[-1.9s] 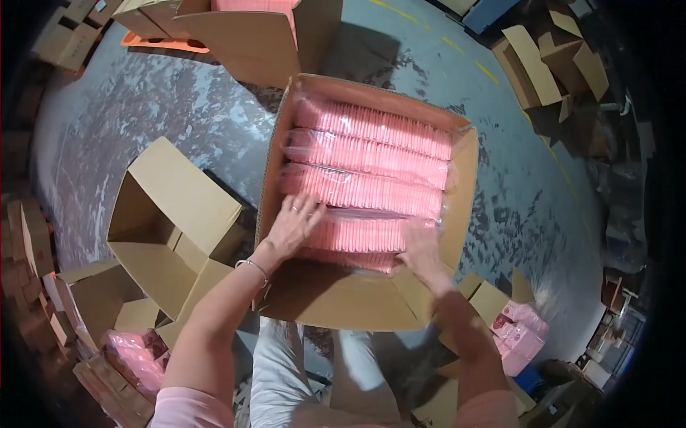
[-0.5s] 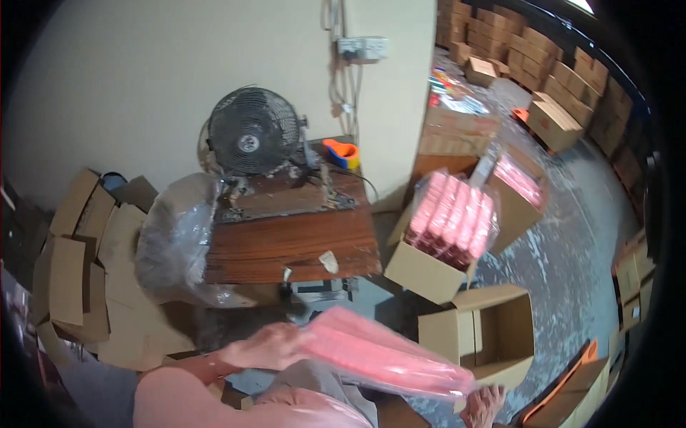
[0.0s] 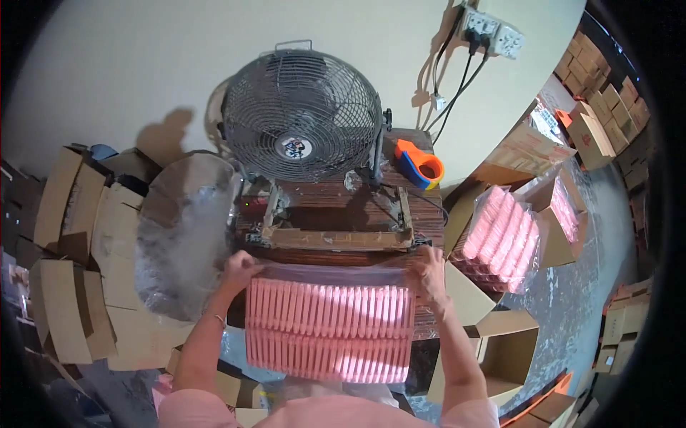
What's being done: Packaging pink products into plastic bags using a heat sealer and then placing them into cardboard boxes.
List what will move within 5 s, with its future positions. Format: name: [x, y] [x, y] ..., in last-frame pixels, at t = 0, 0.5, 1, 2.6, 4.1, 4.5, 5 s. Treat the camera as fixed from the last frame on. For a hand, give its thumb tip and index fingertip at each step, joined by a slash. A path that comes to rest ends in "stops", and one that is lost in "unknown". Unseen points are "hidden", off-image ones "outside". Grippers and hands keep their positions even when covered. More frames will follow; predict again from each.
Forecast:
bag of pink products: [329, 326] [329, 321] [330, 328] [376, 320] [485, 360] stops
cardboard box with spread flaps: [495, 355] [495, 355] [495, 355] [495, 355] [485, 370] [477, 372] [478, 378]
clear plastic strip: hidden hidden [346, 240] [118, 244] hidden hidden hidden
left hand: [260, 269]/[254, 267] [242, 233]/[244, 236] [243, 224]/[243, 227] [134, 253]/[121, 231] [450, 368]/[457, 369] [451, 361]/[452, 362] [455, 382]/[459, 382]
right hand: [412, 270]/[416, 266] [414, 232]/[419, 226] [403, 235]/[388, 226] [460, 288]/[471, 278] outside outside outside

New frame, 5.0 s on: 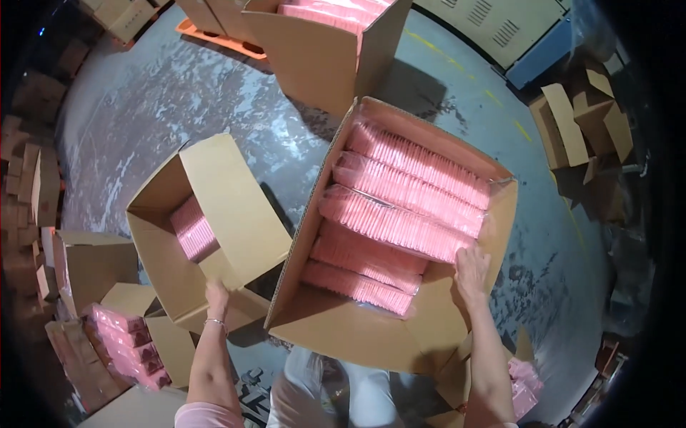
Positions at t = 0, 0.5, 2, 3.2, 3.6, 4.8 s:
bag of pink products: [394, 225] [414, 226] outside outside outside [192, 309]
left hand: [223, 283]/[220, 272] [344, 221]/[342, 222] outside outside outside [149, 371]/[149, 354]
right hand: [459, 268]/[462, 256] [472, 265]/[471, 256] outside outside outside [90, 385]/[46, 306]

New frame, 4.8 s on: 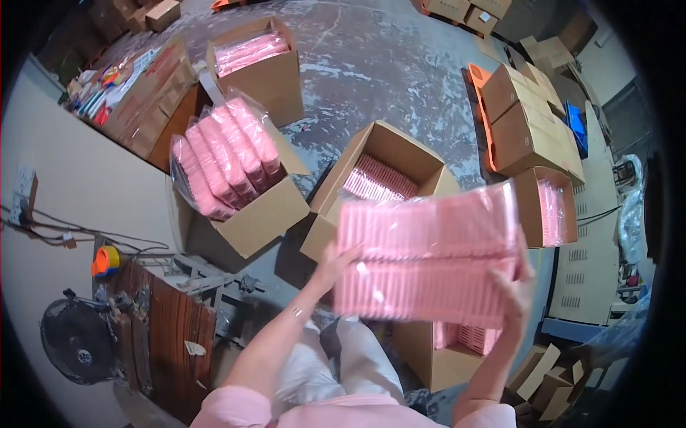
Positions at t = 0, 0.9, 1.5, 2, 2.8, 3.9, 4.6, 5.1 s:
bag of pink products: [427, 257] [364, 233] stops
bag of pink products: hidden hidden [494, 302] [489, 311] [502, 332] [224, 379] [208, 379] [217, 378]
cardboard box with spread flaps: [381, 182] [372, 198] [391, 213] [383, 210] stops
left hand: [356, 247]/[351, 231] [276, 227]/[280, 208] [318, 261]/[322, 257] [474, 304]/[489, 305] [438, 353]/[463, 353] [170, 398]/[172, 399] [150, 396]/[151, 397] [178, 412]/[177, 415]
right hand: [490, 271]/[518, 227] [364, 264]/[362, 254] [360, 268]/[359, 266] [477, 346]/[493, 340] [548, 353]/[549, 354] [174, 305]/[173, 301] [141, 313]/[140, 315] [146, 328]/[139, 327]

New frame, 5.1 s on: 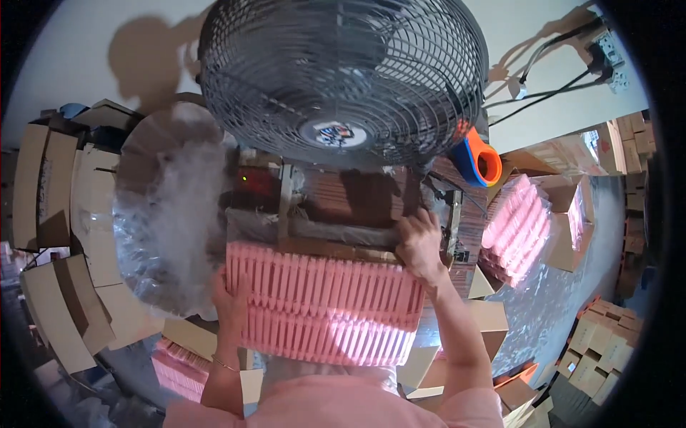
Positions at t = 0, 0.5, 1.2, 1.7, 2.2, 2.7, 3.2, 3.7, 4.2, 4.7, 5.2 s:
bag of pink products: [324, 305] [339, 306] [365, 300] [365, 309] [458, 353] [465, 342] stops
bag of pink products: outside outside outside outside outside outside outside outside [388, 411] [320, 323] [330, 300]
tall cardboard box with upright flaps: [360, 418] [360, 418] [360, 418] [360, 418] [360, 418] [360, 418] [362, 397] stops
clear plastic strip: [345, 232] [386, 222] [87, 247] hidden hidden hidden hidden hidden hidden hidden hidden
left hand: [240, 274]/[225, 262] [266, 294]/[254, 278] [127, 237]/[105, 219] [359, 313]/[363, 292] [468, 383]/[481, 378] outside outside/[400, 427] outside outside [252, 243]/[245, 244] [237, 205]/[239, 214]
right hand: [400, 239]/[401, 230] [463, 204]/[470, 205] [465, 297]/[478, 285] [424, 388]/[444, 370] [451, 406]/[451, 411] [345, 427]/[345, 427] outside outside [439, 419]/[444, 422] [430, 280]/[435, 275] [456, 234]/[458, 225]

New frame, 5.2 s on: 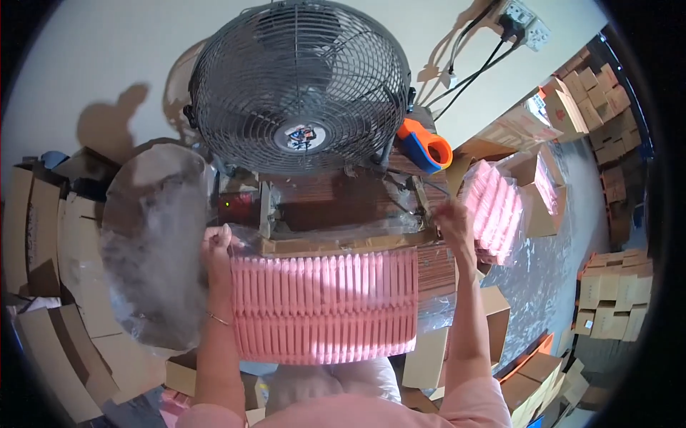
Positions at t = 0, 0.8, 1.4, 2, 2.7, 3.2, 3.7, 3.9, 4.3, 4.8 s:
bag of pink products: [325, 305] [327, 312] [384, 308] [356, 293] [474, 389] [445, 341] stops
bag of pink products: [406, 421] [406, 421] [406, 421] [406, 421] [406, 421] [406, 421] [406, 421] [401, 417] [392, 416] outside
tall cardboard box with upright flaps: [381, 410] [381, 410] [381, 410] [381, 410] [381, 410] [387, 424] outside stops
clear plastic strip: hidden [331, 228] [363, 239] hidden hidden hidden hidden hidden hidden hidden
left hand: [223, 228]/[226, 236] [244, 294]/[235, 288] [319, 299]/[298, 276] [246, 279]/[242, 271] [482, 355]/[476, 353] [455, 369]/[456, 365] [390, 386]/[391, 383] [403, 373]/[403, 370] [399, 368]/[399, 363] [438, 422]/[436, 420]
right hand: [427, 217]/[426, 208] [387, 192]/[384, 190] [364, 254]/[362, 237] [451, 303]/[447, 295] [509, 416]/[515, 413] [422, 406]/[421, 402] [363, 402]/[370, 400] [349, 400]/[352, 400] [348, 403]/[349, 402] outside

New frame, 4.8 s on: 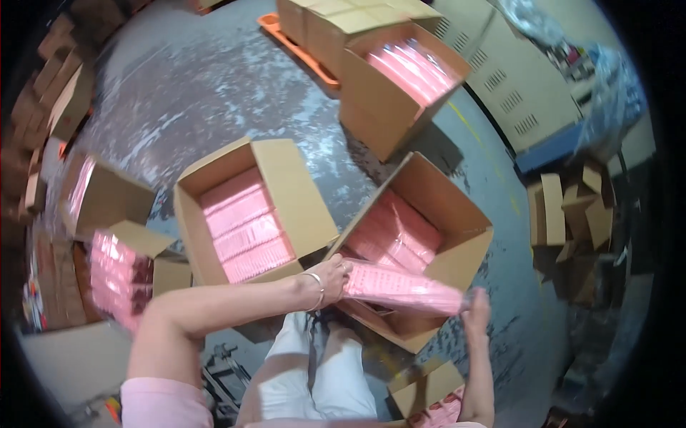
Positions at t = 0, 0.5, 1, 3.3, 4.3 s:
bag of pink products: [402, 289] outside outside outside [213, 212]
left hand: [324, 297]/[325, 295] outside outside outside [228, 267]/[211, 252]
right hand: [469, 306]/[469, 294] [314, 300]/[304, 302] [146, 412]/[145, 413] [138, 398]/[134, 389] [263, 223]/[277, 203]

